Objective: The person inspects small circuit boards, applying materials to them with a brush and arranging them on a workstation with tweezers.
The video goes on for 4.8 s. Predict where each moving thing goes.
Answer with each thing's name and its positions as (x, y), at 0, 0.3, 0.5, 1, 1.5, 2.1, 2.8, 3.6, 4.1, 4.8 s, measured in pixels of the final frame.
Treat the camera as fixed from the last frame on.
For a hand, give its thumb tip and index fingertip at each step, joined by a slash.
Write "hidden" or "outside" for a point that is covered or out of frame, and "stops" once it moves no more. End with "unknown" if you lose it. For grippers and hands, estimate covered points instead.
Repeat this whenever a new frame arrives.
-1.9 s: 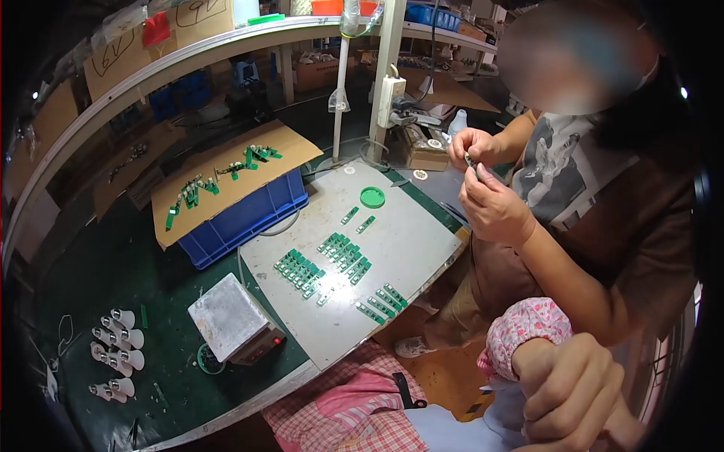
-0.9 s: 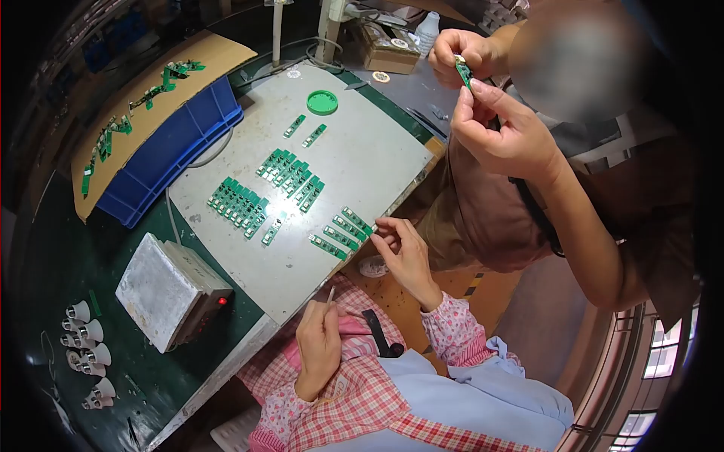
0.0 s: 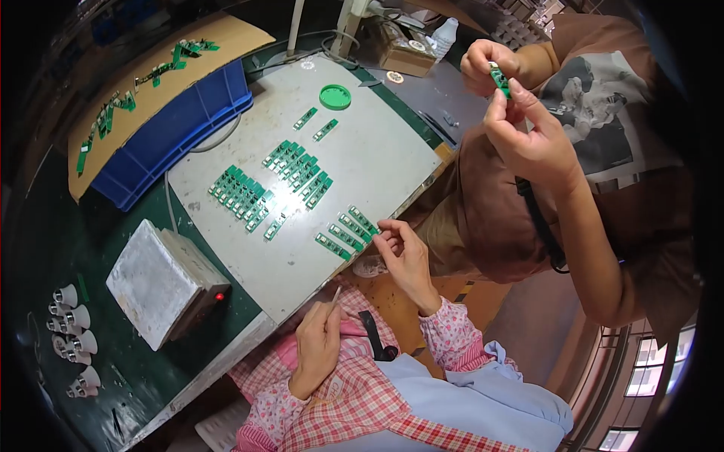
thin wooden stick: (334, 301) (336, 299) (361, 286) (349, 310) (349, 311) (350, 312) (349, 314) (349, 316) (347, 317) (351, 312)
left hand: (335, 309)/(338, 314) (338, 306)/(340, 313) (363, 294)/(358, 297) (350, 317)/(347, 319) stops

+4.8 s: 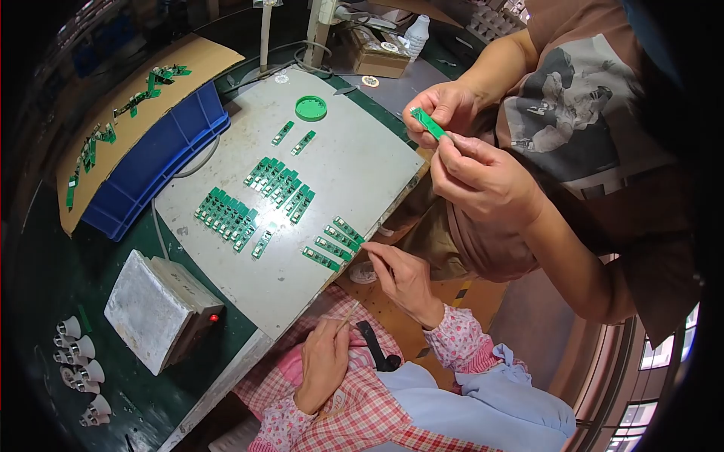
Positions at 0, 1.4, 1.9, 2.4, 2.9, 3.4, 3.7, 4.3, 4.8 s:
thin wooden stick: (344, 322) (339, 320) hidden hidden hidden (337, 323) (333, 330) stops
small green circuit board: (348, 231) (348, 231) (348, 231) (348, 231) (348, 231) (351, 231) (350, 232) (341, 240) (336, 240)
small green circuit board: (342, 238) (342, 238) (342, 238) (342, 238) (342, 238) (342, 238) (343, 239) (335, 247) (330, 249)
left hand: (345, 329)/(345, 329) (340, 324)/(340, 325) (341, 327)/(341, 329) (341, 331)/(339, 334) (338, 330)/(340, 333) (337, 329)/(339, 330) (337, 331)/(339, 333) (337, 333)/(337, 334) (333, 340)/(333, 339)
right hand: (376, 254)/(370, 243) (377, 255)/(371, 248) (367, 257)/(369, 246) (371, 259)/(373, 249) (362, 252)/(368, 241) (356, 246)/(369, 234) (356, 247)/(367, 238) (351, 253)/(358, 243) (327, 204)/(323, 188)

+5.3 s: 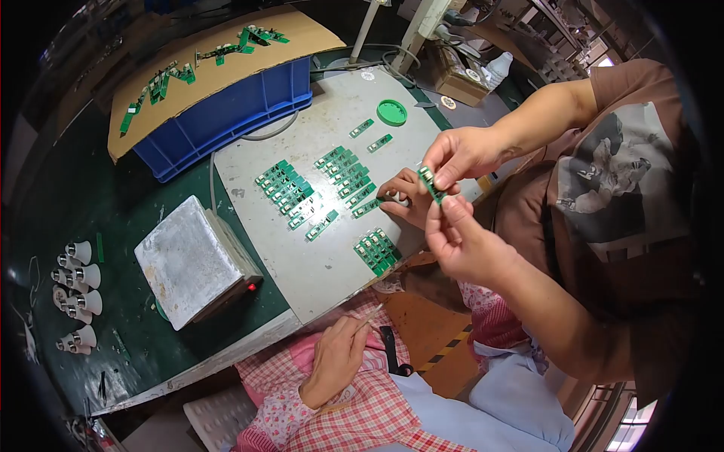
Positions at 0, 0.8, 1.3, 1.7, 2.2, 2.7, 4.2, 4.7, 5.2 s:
thin wooden stick: (362, 324) (352, 332) (349, 354) (255, 387) (167, 380) (206, 389) (143, 324) (133, 365) (130, 411)
small green circuit board: (366, 208) (392, 205) (372, 288) (351, 361) (205, 354) (283, 388) (182, 309) stops
left hand: (366, 329)/(364, 330) (358, 336)/(359, 336) (353, 361)/(358, 360) (268, 389)/(288, 390) (180, 379)/(194, 378) (236, 385)/(239, 388) (154, 306)/(160, 311) (104, 352)/(121, 330) (103, 404)/(99, 375)
right hand: (440, 210)/(415, 211) (410, 253)/(399, 249) (428, 261)/(421, 252) (369, 371)/(369, 361) (238, 370)/(232, 351) (323, 388)/(319, 374) (277, 330)/(284, 327) (460, 204)/(470, 197) (472, 151)/(479, 153)

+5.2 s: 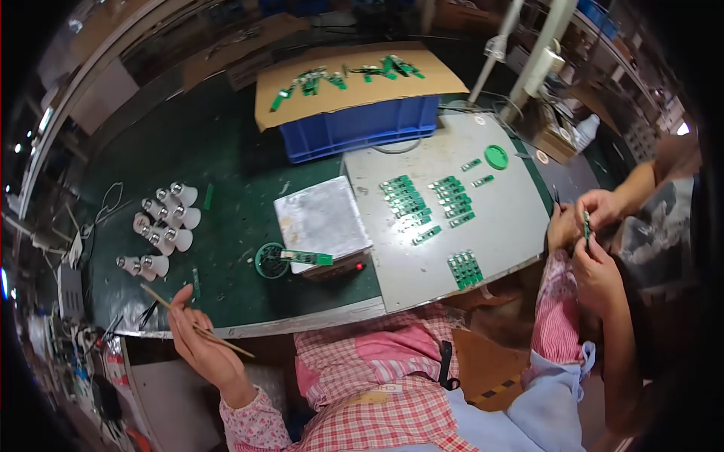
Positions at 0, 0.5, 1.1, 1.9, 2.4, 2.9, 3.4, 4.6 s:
thin wooden stick: (196, 327) (181, 295) (177, 290) (205, 237) (213, 234) (220, 241) (229, 246) (259, 230)
black metal tweezers: (557, 199) (473, 319) (360, 266) (381, 269) (386, 268) (387, 268) (391, 264) (334, 251)
left hand: (170, 309)/(180, 286) (144, 305)/(158, 264) (181, 288)/(173, 241) (233, 241)/(246, 213) (245, 236)/(257, 210) (253, 239)/(260, 215) (253, 242)/(266, 214) (276, 240)/(271, 214)
right hand: (557, 203)/(563, 206) (479, 304)/(470, 291) (376, 273)/(363, 254) (381, 287)/(388, 260) (387, 285)/(395, 261) (389, 285)/(396, 261) (395, 282)/(404, 257) (347, 273)/(342, 249)

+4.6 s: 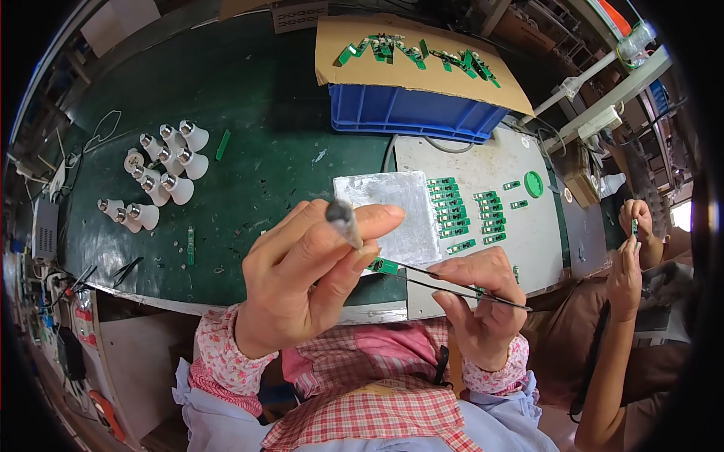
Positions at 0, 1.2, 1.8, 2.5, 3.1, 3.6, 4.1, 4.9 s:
thin wooden stick: (352, 234) (380, 222) (381, 223) (380, 222) (382, 217) (384, 217) (384, 214) (363, 216)
black metal tweezers: (464, 289) (435, 287) (430, 288) (438, 290) (427, 288) (422, 284) (421, 284) (426, 287)
left hand: (373, 252)/(381, 218) (361, 246)/(378, 210) (365, 243)/(379, 212) (359, 244)/(375, 210) (362, 243)/(376, 210) (360, 241)/(376, 211) (360, 239)/(375, 210) (359, 243)/(372, 204)
right hand: (425, 295)/(442, 274) (402, 283)/(405, 270) (397, 282)/(398, 269) (406, 296)/(407, 274) (388, 288)/(385, 265) (386, 282)/(380, 262) (387, 283)/(381, 260) (393, 287)/(389, 262)

